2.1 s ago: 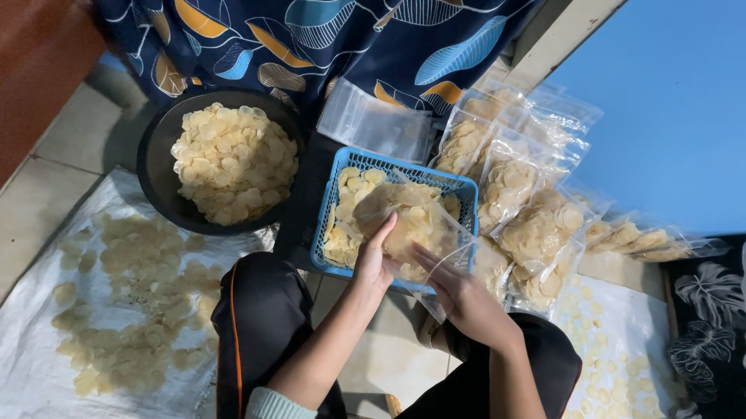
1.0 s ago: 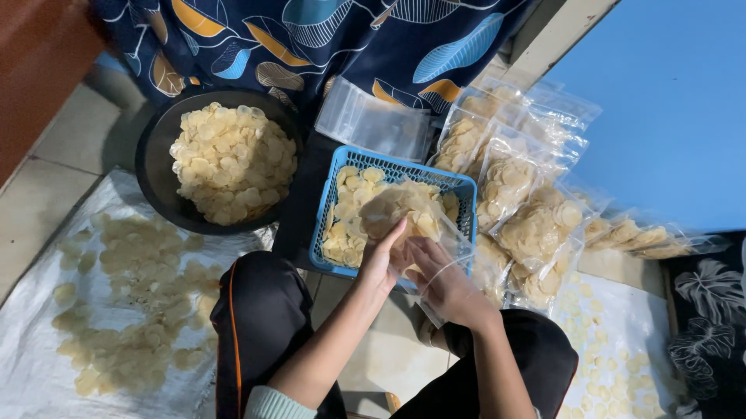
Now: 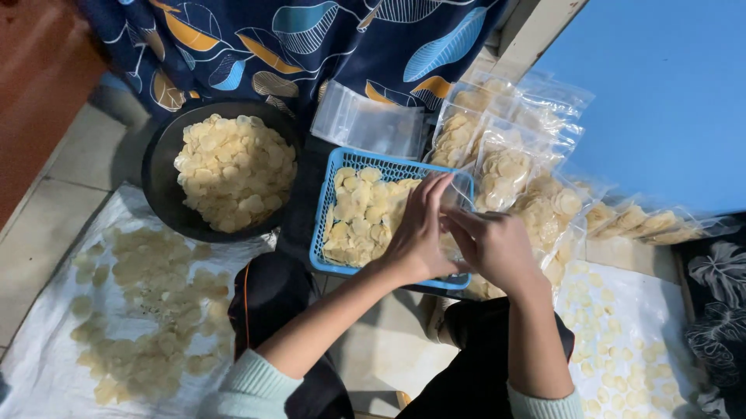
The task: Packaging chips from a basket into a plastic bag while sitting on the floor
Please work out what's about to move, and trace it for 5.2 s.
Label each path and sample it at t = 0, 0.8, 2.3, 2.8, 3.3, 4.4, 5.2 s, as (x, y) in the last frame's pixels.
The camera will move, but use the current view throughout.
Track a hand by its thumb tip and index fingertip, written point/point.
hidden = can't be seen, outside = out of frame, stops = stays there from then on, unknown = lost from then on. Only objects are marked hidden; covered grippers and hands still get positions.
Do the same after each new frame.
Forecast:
clear zip bag of chips: (449, 221) (363, 182) (365, 185) (366, 188) (377, 197) (390, 197) (391, 197)
left hand: (481, 267)/(453, 169) (399, 198)/(328, 117) (403, 216)/(360, 124) (405, 218)/(365, 127) (399, 231)/(381, 138) (410, 233)/(400, 141) (411, 233)/(398, 140)
right hand: (455, 225)/(448, 219) (409, 225)/(404, 223) (398, 243)/(401, 228) (402, 256)/(407, 236) (442, 194)/(444, 180) (457, 243)/(455, 230) (457, 221)/(458, 204)

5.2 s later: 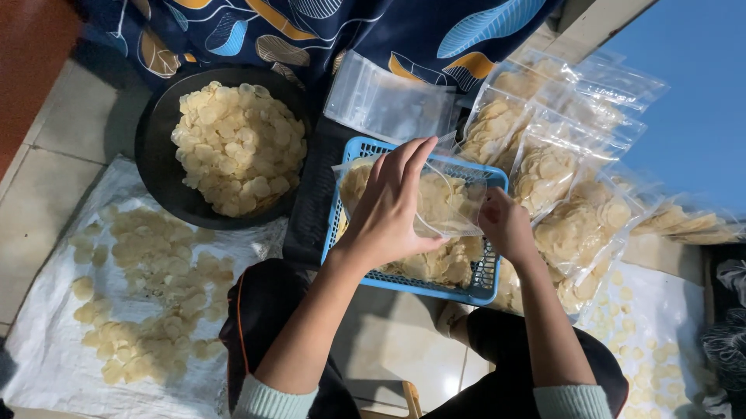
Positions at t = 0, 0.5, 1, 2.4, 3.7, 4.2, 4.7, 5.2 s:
clear zip bag of chips: (420, 198) (436, 210) (431, 201) (431, 202) (423, 197) stops
left hand: (438, 237)/(435, 136) (445, 249)/(457, 154) (445, 243)/(451, 144) (441, 242)/(449, 143) (436, 240)/(438, 144) (436, 238)/(436, 141) (436, 240)/(437, 142) (441, 240)/(443, 143)
right hand: (481, 216)/(483, 198) (485, 210)/(486, 202) (489, 224)/(493, 220) (465, 238)/(464, 225) (474, 239)/(473, 234) (472, 234)/(474, 233) (472, 234)/(473, 237) (438, 232)/(439, 215)

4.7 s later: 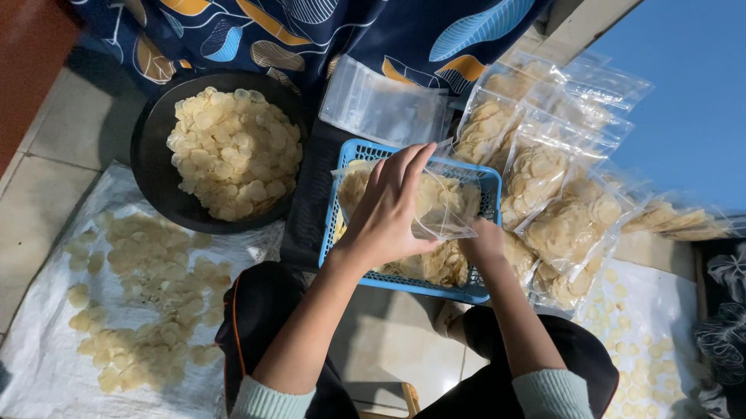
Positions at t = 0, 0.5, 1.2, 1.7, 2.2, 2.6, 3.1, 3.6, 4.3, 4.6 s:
clear zip bag of chips: (417, 198) (419, 201) (420, 204) (439, 213) (430, 200) (423, 198) stops
left hand: (433, 239)/(433, 141) (437, 240)/(439, 143) (438, 241)/(442, 146) (439, 250)/(458, 161) (436, 244)/(449, 147) (435, 240)/(442, 143) (443, 238)/(449, 141) (440, 235)/(444, 138) (440, 235)/(443, 136) (439, 231)/(439, 131)
right hand: (469, 234)/(470, 236) (435, 232)/(436, 215) (434, 227)/(443, 215) (501, 192)/(505, 186) (488, 199)/(483, 199) (452, 229)/(456, 229) (440, 215)/(446, 200) (444, 207)/(454, 189) (523, 180)/(499, 185) (458, 203)/(457, 199)

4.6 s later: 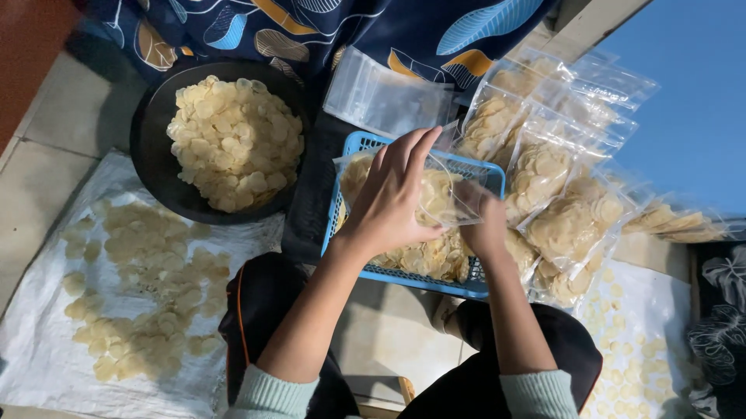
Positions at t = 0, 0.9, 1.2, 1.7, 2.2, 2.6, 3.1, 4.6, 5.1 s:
clear zip bag of chips: (422, 189) (418, 187) (422, 188) (424, 191) (441, 211) (422, 191) (418, 186) (423, 186) (437, 197)
left hand: (436, 224)/(437, 123) (436, 226)/(435, 126) (437, 225)/(438, 125) (435, 227)/(441, 129) (447, 253)/(467, 161) (429, 227)/(437, 132) (434, 226)/(435, 127) (438, 223)/(440, 127) (443, 235)/(455, 145)
right hand: (455, 197)/(454, 193) (429, 213)/(424, 199) (430, 211)/(426, 192) (503, 173)/(525, 156) (483, 195)/(474, 191) (477, 192)/(473, 188) (431, 220)/(435, 210) (428, 233)/(426, 209) (512, 181)/(518, 173)

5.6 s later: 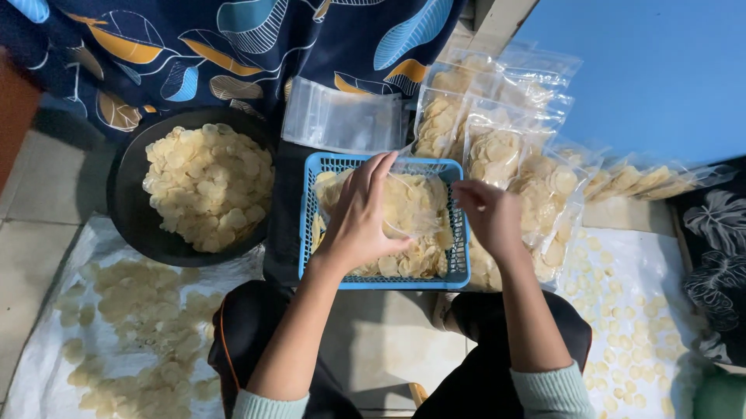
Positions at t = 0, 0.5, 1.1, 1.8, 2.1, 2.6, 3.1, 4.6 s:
clear zip bag of chips: (392, 200) (385, 200) (383, 197) (378, 198) (388, 201) (366, 192) (364, 191) (375, 197)
left hand: (404, 237)/(395, 149) (401, 239)/(385, 147) (407, 235)/(384, 144) (396, 237)/(379, 144) (400, 239)/(388, 148) (393, 230)/(366, 137) (391, 229)/(365, 137) (397, 228)/(375, 137)
right hand: (458, 195)/(453, 187) (438, 232)/(439, 229) (412, 221)/(418, 218) (428, 187)/(435, 168) (424, 194)/(417, 190) (427, 184)/(427, 185) (427, 193)/(426, 184) (461, 147)/(451, 153)

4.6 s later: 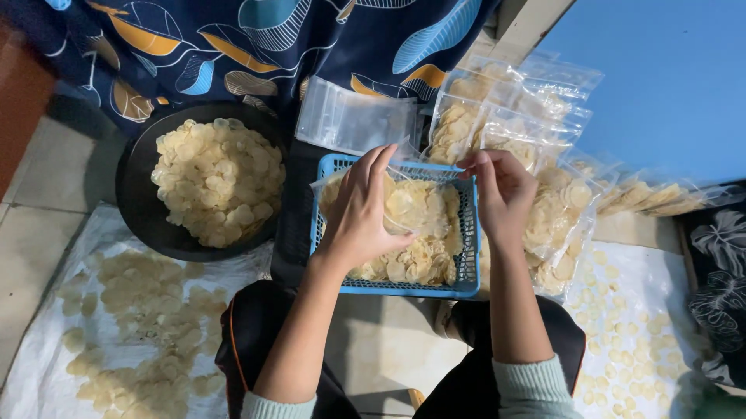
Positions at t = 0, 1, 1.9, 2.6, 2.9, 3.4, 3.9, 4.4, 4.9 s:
clear zip bag of chips: (389, 200) (379, 196) (382, 196) (408, 208) (410, 213) (425, 203) (443, 239) (443, 250) (442, 233)
left hand: (409, 233)/(393, 140) (403, 234)/(382, 141) (405, 233)/(387, 141) (420, 244)/(418, 156) (434, 250)/(434, 164) (403, 192)/(387, 195) (410, 231)/(397, 212) (409, 238)/(396, 209) (421, 239)/(395, 197)
right hand: (478, 153)/(467, 159) (444, 194)/(444, 188) (451, 194)/(444, 189) (462, 194)/(455, 172) (432, 229)/(426, 223) (510, 218)/(488, 220) (507, 293)/(472, 242) (473, 323)/(454, 255) (501, 260)/(482, 234)

